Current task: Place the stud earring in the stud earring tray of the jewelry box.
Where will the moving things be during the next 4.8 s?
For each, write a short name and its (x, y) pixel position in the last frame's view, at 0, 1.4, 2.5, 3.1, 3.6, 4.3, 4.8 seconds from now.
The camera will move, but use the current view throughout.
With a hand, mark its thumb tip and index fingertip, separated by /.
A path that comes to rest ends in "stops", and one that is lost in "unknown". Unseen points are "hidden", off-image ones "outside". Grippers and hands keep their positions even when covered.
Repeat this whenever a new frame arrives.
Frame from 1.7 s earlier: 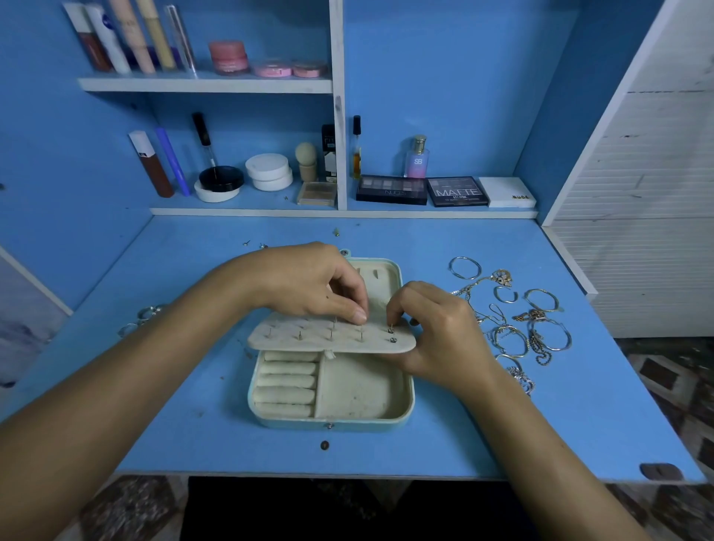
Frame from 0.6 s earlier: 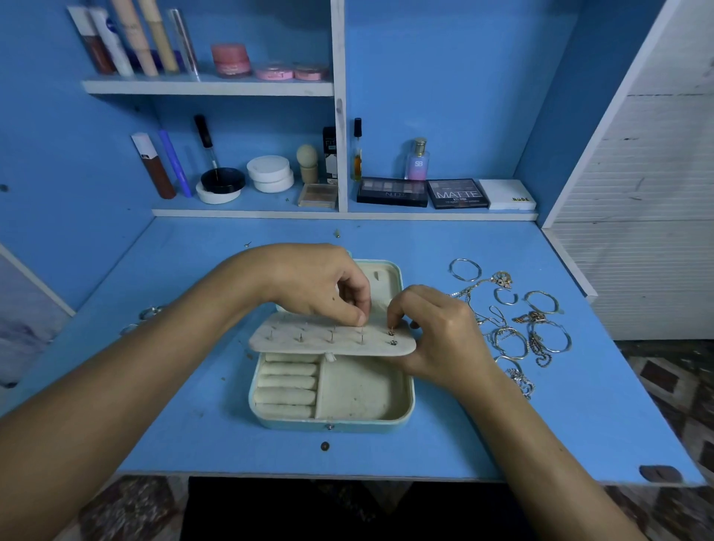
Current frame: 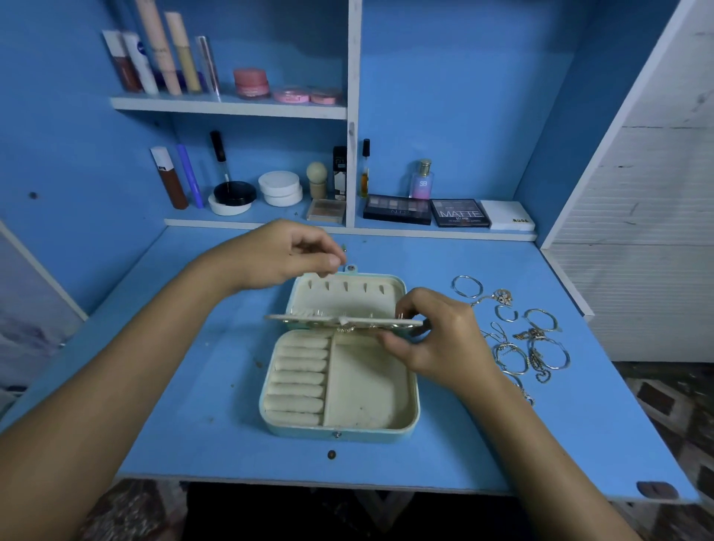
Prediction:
cream hinged stud earring tray: (346, 321) (349, 295) stops
small round stud earring: hidden (269, 258) (269, 258) (271, 259) (273, 260) (294, 231) (368, 222)
left hand: (338, 262)/(345, 264) (290, 285)/(296, 284) stops
right hand: (378, 330)/(402, 322) (409, 286)/(392, 282) (307, 231)/(307, 238) (273, 257)/(279, 257) (273, 257)/(273, 257) (304, 230)/(300, 236) (372, 229)/(371, 225)

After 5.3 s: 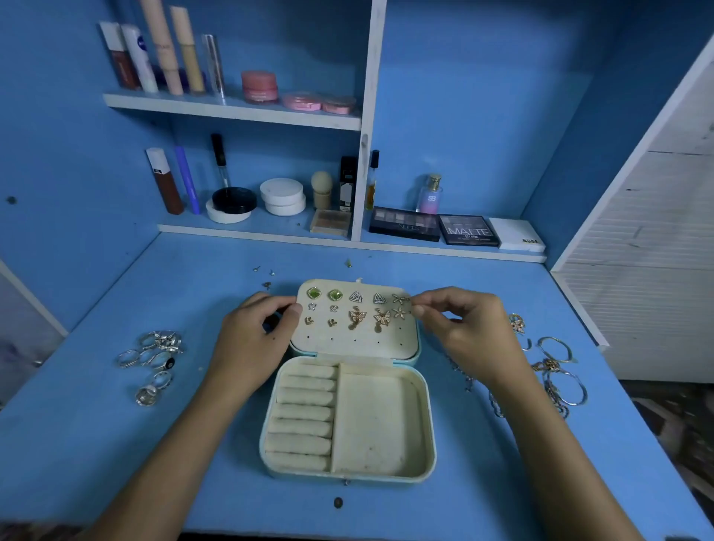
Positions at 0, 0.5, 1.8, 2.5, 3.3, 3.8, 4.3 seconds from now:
small round stud earring: (409, 303) (408, 322) (398, 323) (400, 326) hidden hidden hidden
left hand: (294, 306)/(301, 305) (293, 306)/(301, 303) (293, 305)/(301, 304) (292, 304)/(301, 301) (292, 304)/(299, 296) (338, 241)/(335, 246) (355, 254)/(348, 256)
right hand: (417, 307)/(413, 307) (413, 326)/(409, 322) (403, 326)/(400, 320) (416, 320)/(411, 299) (399, 318)/(405, 299) stops

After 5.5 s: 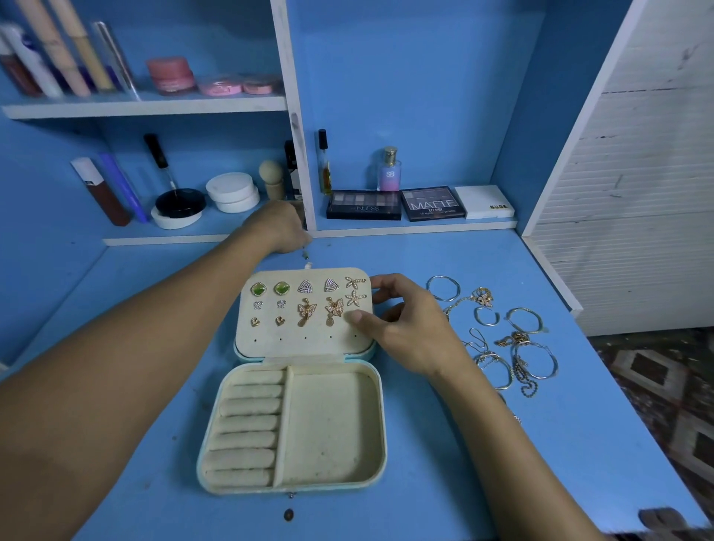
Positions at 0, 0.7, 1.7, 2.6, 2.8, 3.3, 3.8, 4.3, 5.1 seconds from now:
cream hinged stud earring tray: (305, 312) (305, 312) (297, 316) (295, 384) stops
tiny metal earring back: (307, 247) (308, 251) (275, 194) (340, 308) (348, 327) (357, 355) (360, 361) (359, 365) (356, 366)
left hand: (308, 237)/(292, 241) (305, 246)/(292, 243) (272, 193)/(275, 192) (342, 303)/(342, 306) (350, 323)/(350, 326) (358, 349)/(362, 350) (362, 353)/(364, 354) (364, 357)/(364, 358) (360, 356)/(364, 360)
right hand: (349, 310)/(362, 285) (347, 309)/(362, 284) (353, 325)/(369, 289) (370, 365)/(372, 354) stops

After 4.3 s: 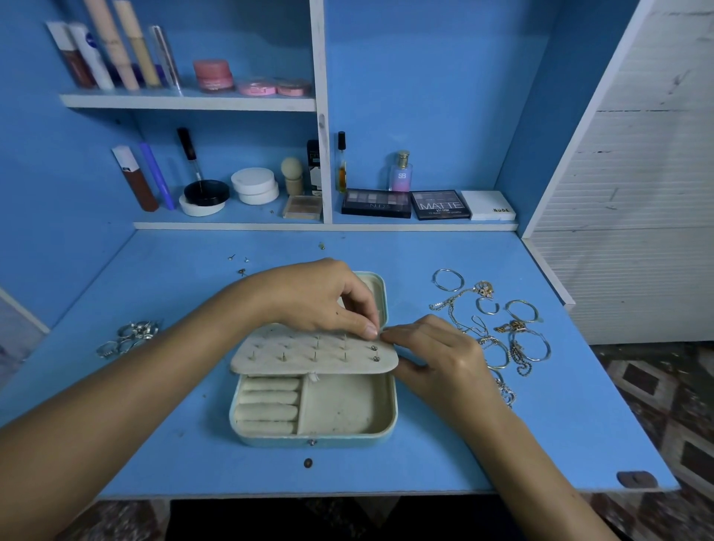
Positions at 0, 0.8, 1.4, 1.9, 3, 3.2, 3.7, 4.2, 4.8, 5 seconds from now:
cream hinged stud earring tray: (314, 350) (314, 349) (314, 350) (314, 353) (327, 289) (327, 287) (330, 294) stops
left hand: (379, 330)/(379, 331) (375, 329)/(379, 333) (369, 333)/(374, 336) (368, 338)/(372, 340) (248, 271)/(268, 284) (252, 283)/(265, 291) (268, 300)/(272, 297) stops
right hand: (384, 341)/(387, 329) (386, 342)/(388, 330) (388, 339)/(387, 331) (389, 335)/(385, 332) (376, 300)/(374, 282) (377, 295)/(375, 280) (385, 284)/(376, 291) (382, 256)/(374, 255) (263, 239)/(256, 233) (249, 252)/(242, 246)

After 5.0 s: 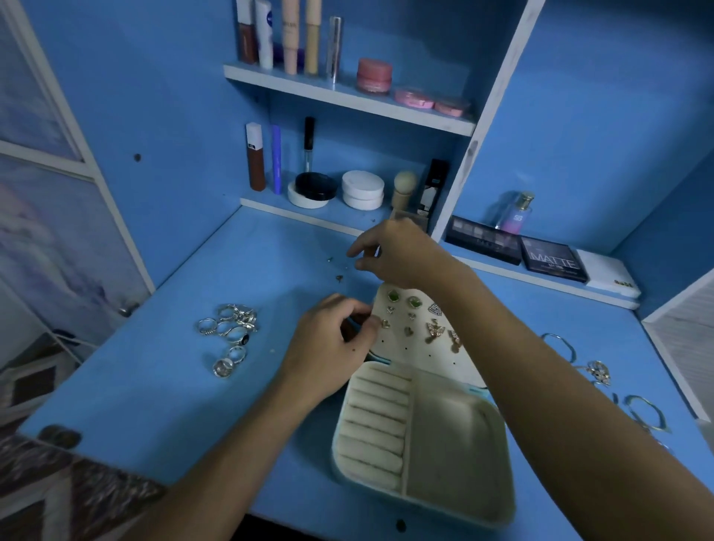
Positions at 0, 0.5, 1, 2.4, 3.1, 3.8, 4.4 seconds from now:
small round stud earring: (339, 278) (339, 278) (337, 277) (487, 352) (483, 371) (477, 367) hidden
right hand: (357, 262)/(348, 253) (338, 281)/(326, 269) (339, 278)/(331, 276) (490, 356)/(494, 360) (484, 375)/(488, 377) (483, 371)/(478, 362) (480, 362)/(491, 326)

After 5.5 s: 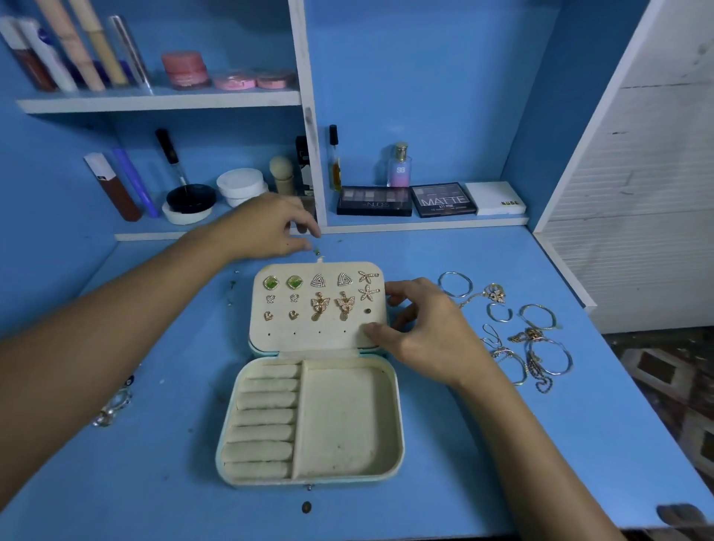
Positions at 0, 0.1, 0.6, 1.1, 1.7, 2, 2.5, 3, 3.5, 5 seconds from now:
cream hinged stud earring tray: (318, 307) (318, 307) (318, 307) (318, 307) (318, 307) (318, 307) (318, 307) (313, 308) (310, 366) (307, 371)
tiny metal earring back: (317, 252) (317, 252) (320, 253) (319, 253) (320, 253) (319, 252) (309, 237) (302, 233) (317, 249) (374, 346)
left hand: (311, 245)/(318, 235) (315, 253)/(323, 244) (322, 250)/(327, 248) (321, 250)/(319, 253) (320, 252)/(325, 251) (317, 252)/(320, 253) (301, 241)/(306, 240) (297, 237)/(304, 234) (316, 247)/(321, 245) (373, 341)/(379, 339)
right hand: (369, 322)/(373, 292) (368, 323)/(374, 291) (368, 321)/(374, 291) (368, 322)/(375, 290) (367, 321)/(374, 288) (367, 321)/(374, 288) (366, 323)/(374, 290) (366, 337)/(383, 292) (385, 355)/(391, 345) (382, 361)/(397, 352)

